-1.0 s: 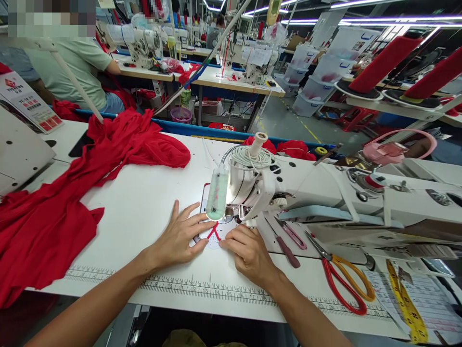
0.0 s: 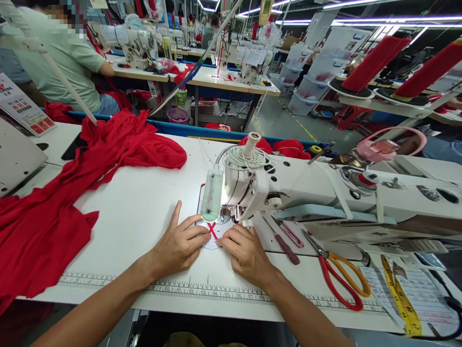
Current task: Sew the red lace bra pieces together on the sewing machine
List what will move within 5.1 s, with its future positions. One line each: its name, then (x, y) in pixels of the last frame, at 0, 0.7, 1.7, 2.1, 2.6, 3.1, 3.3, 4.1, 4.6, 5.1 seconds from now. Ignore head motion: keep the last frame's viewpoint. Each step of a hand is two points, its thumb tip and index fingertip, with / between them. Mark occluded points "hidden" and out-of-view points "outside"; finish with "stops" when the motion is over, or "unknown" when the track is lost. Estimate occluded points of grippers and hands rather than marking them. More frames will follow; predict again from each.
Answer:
left hand: (198, 240)/(212, 240) (200, 241)/(211, 240) (198, 237)/(215, 231) (198, 236)/(214, 232) (197, 234)/(214, 231) (196, 234)/(215, 229) (192, 231)/(217, 224) (190, 217)/(202, 214) (176, 166)/(173, 159) (176, 168)/(173, 161)
right hand: (236, 241)/(221, 246) (229, 237)/(214, 234) (235, 240)/(215, 236) (235, 241)/(217, 240) (234, 241)/(217, 241) (236, 240)/(217, 238) (238, 240)/(219, 234) (240, 246)/(216, 240) (239, 245)/(221, 244) (242, 246)/(224, 249)

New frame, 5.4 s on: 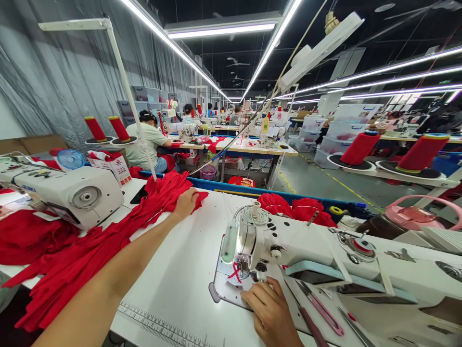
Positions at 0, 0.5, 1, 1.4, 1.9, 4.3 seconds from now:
rounded red lace bra cup piece: (195, 200) (183, 205) (166, 250) (159, 293) (152, 331) (205, 304)
left hand: (203, 197)/(201, 191) (188, 198)/(188, 194) (171, 259)/(177, 258) (153, 332)/(163, 336) (138, 303)/(158, 301) unknown
right hand: (263, 305)/(243, 302) (258, 306)/(240, 299) (255, 306)/(236, 310) (228, 326)/(209, 329) (183, 323)/(175, 327) (240, 294)/(237, 295)

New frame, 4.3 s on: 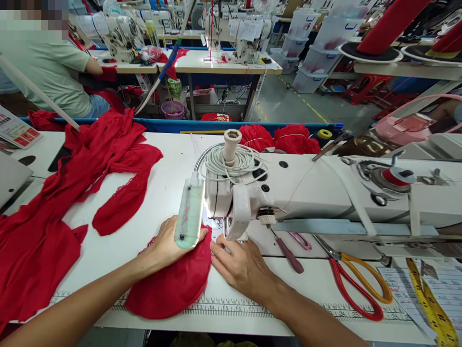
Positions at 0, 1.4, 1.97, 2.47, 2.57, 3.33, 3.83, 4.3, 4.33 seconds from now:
right hand: (215, 251)/(212, 250) (215, 250)/(212, 246) (208, 250)/(209, 230) (211, 247)/(210, 232) stops

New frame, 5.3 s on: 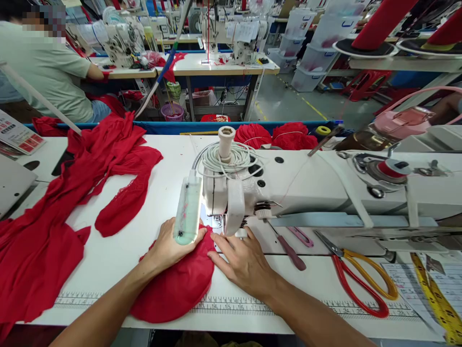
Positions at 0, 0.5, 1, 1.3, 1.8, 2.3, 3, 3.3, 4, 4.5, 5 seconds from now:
rounded red lace bra cup piece: (175, 281) (176, 282) (175, 282) (175, 281) (178, 278) (177, 264) (177, 254) stops
left hand: (199, 229)/(196, 232) (200, 230)/(197, 232) (202, 228)/(198, 234) (202, 228)/(199, 231) (200, 245)/(211, 237) (205, 243)/(212, 233) (203, 241)/(216, 232) (202, 239)/(214, 233) (201, 240)/(214, 230) (201, 239)/(216, 229) (205, 237)/(213, 230)
right hand: (212, 248)/(212, 237) (211, 249)/(210, 235) (211, 249)/(208, 234) (211, 249)/(210, 231) (212, 249)/(210, 232) (215, 240)/(212, 223) (216, 238)/(216, 220) (216, 236)/(216, 218) (217, 238)/(217, 224) stops

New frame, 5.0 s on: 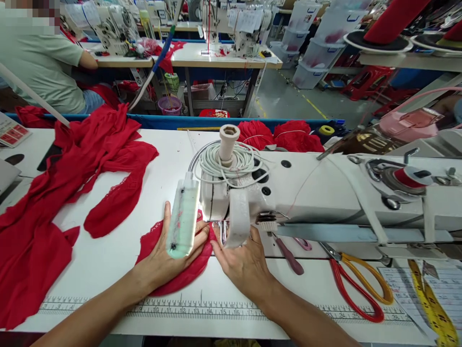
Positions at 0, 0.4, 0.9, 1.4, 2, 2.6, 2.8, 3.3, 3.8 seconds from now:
rounded red lace bra cup piece: (174, 256) (175, 255) (174, 253) (173, 253) (167, 253) (166, 237) stops
left hand: (201, 240)/(210, 232) (200, 240)/(210, 231) (200, 238)/(210, 233) (201, 242)/(208, 237) (204, 264)/(209, 247) (199, 230)/(196, 236) (193, 234)/(204, 231) (194, 244)/(207, 242) (194, 244)/(203, 243)
right hand: (216, 238)/(214, 229) (217, 240)/(220, 238) (245, 229)/(234, 231) (243, 232)/(234, 238) (231, 233)/(229, 243) (224, 248)/(214, 242) (223, 249)/(212, 242) (220, 246)/(210, 234) (220, 246)/(210, 233)

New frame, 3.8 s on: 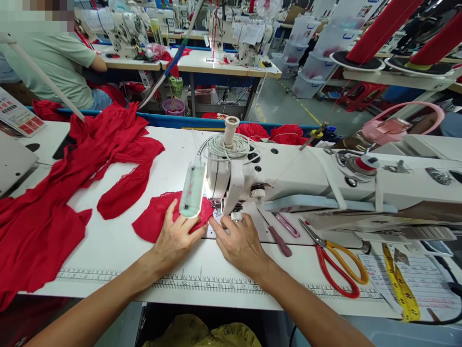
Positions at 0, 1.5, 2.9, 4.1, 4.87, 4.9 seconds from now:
left hand: (196, 225)/(204, 226) (197, 227)/(206, 230) (203, 231)/(209, 229) (193, 234)/(208, 230) (202, 232)/(208, 230) (202, 231)/(208, 230)
right hand: (219, 229)/(210, 218) (219, 236)/(212, 227) (216, 242)/(212, 234) (218, 238)/(213, 233) stops

